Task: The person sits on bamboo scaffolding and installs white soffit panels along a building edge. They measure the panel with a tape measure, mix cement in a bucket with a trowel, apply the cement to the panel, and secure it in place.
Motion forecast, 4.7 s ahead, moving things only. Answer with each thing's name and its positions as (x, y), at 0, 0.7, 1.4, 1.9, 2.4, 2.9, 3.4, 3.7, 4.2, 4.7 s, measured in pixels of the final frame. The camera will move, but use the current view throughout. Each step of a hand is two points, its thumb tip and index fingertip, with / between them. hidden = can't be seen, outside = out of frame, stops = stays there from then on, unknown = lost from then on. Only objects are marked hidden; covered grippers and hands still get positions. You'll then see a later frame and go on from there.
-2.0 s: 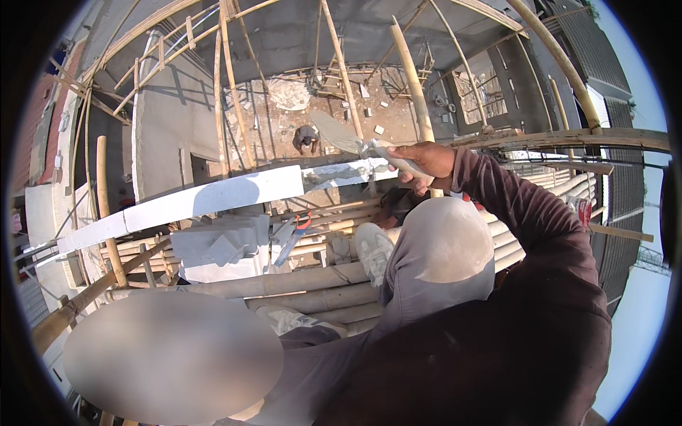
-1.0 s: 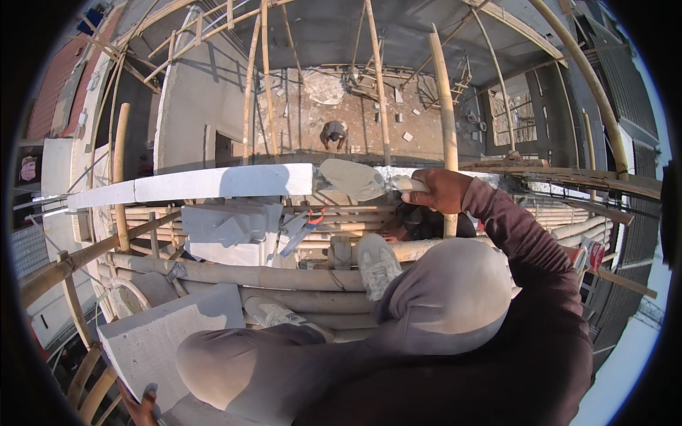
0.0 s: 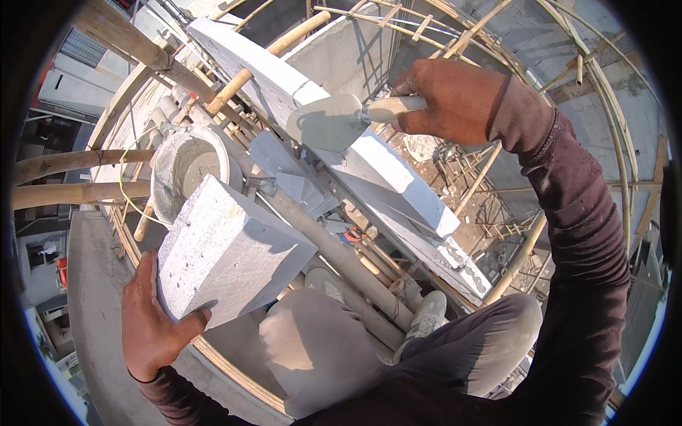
metal trowel with wooden handle: (350, 117) (211, 165) (211, 165) (211, 165) (211, 165) (211, 165) hidden hidden hidden hidden
white lightweight concrete block: (232, 256) (224, 264) (259, 273) (302, 287) (253, 254) (428, 245) (525, 301) (509, 289) (487, 277) (477, 267)
left hand: (200, 319)/(165, 255) (212, 328)/(177, 275) (250, 339)/(205, 276) (347, 338)/(244, 228) (237, 301)/(217, 293) (314, 298)/(308, 243) (496, 299)/(524, 272) (500, 292)/(518, 275) (472, 275)/(490, 259) (462, 267)/(479, 252)
right hand: (399, 125)/(403, 106) (227, 125)/(229, 117) (307, 311)/(255, 175) (355, 266)/(316, 223) (365, 268)/(338, 224) (497, 294)/(521, 243) (530, 336)/(547, 316) (515, 330)/(525, 320) (485, 299)/(499, 288) (477, 294)/(493, 282)

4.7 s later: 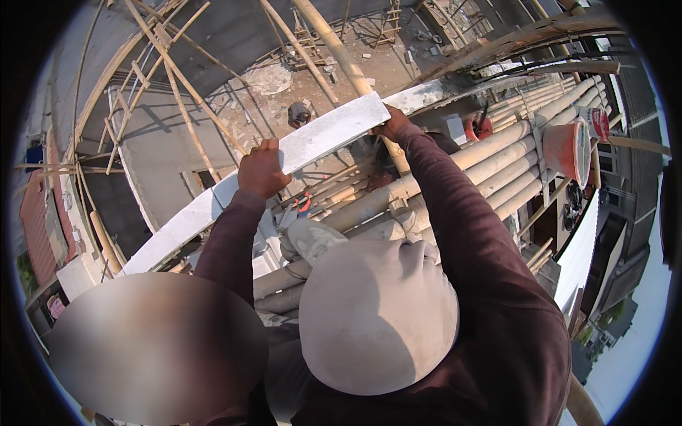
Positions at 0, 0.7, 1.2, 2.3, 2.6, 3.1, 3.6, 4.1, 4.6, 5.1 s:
white lightweight concrete block: (314, 138) (293, 148) (268, 167) (277, 161) (279, 161) (283, 157) stops
left hand: (287, 175)/(275, 148) (286, 175)/(272, 139) (243, 199)/(227, 171) (245, 197)/(224, 170) (243, 195)/(223, 169) (242, 195)/(223, 169) (245, 197)/(224, 170) (232, 195)/(214, 172) (229, 196)/(220, 175) (231, 196)/(221, 176)
right hand: (370, 133)/(367, 105) (373, 139)/(342, 95) (373, 125)/(345, 95) (374, 125)/(347, 98) (375, 126)/(345, 95) (392, 119)/(367, 90) (390, 120)/(372, 83) stops

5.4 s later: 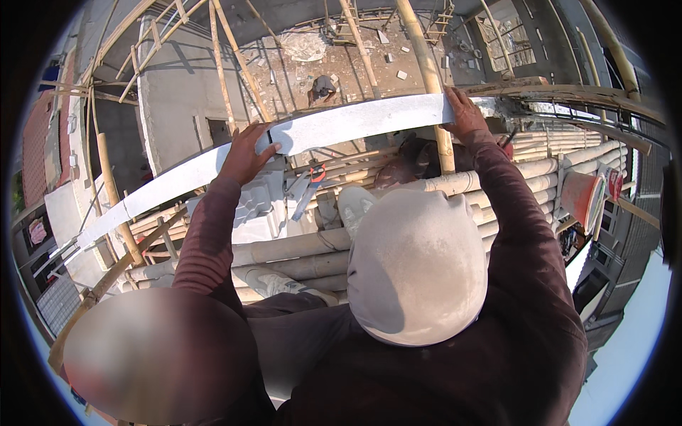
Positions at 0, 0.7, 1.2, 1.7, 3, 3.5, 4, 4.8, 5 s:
white lightweight concrete block: (360, 119) (372, 118) (381, 119) (368, 115) (352, 123) (333, 132) (344, 127) (361, 120) (366, 119)
hatchet with taped wooden handle: hidden hidden hidden hidden hidden (164, 214) (389, 41) (382, 142) (324, 145)
left hand: (276, 148)/(271, 124) (273, 148)/(268, 127) (272, 151)/(278, 133) (269, 146)/(269, 123) (227, 297)/(221, 301) (187, 260)/(176, 250) (302, 156)/(274, 107) (299, 153)/(282, 118) (299, 153)/(283, 117)
right hand: (446, 125)/(447, 85) (446, 113)/(454, 113) (432, 115)/(447, 102) (355, 132)/(351, 122) (346, 134)/(341, 117) (259, 184)/(258, 176) (365, 63)/(353, 67) (353, 169)/(357, 146) (349, 163)/(360, 148)

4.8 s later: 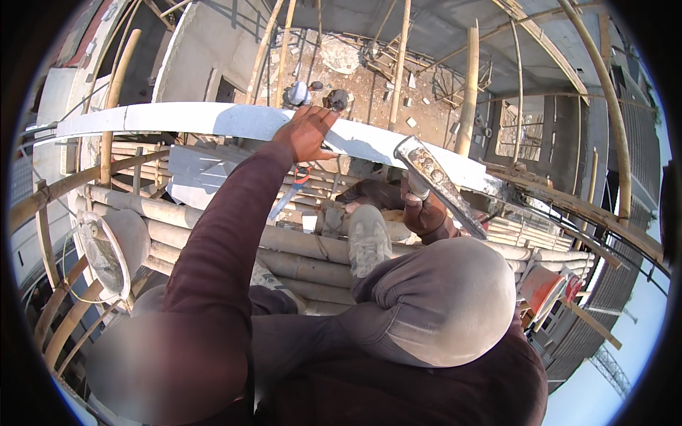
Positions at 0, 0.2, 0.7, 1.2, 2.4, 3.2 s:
hatchet with taped wooden handle: (428, 181) (365, 158) (367, 155) (366, 154) (478, 202) (492, 199)
left hand: (332, 153)/(334, 113) (332, 153)/(335, 113) (334, 154)/(337, 112) (333, 154)/(336, 113) (323, 152)/(330, 113) (318, 153)/(328, 113)
right hand: (394, 192)/(403, 174) (382, 184)/(394, 176) (387, 186)/(398, 178) (385, 185)/(398, 179) (491, 208)/(482, 218) (489, 206)/(481, 213)

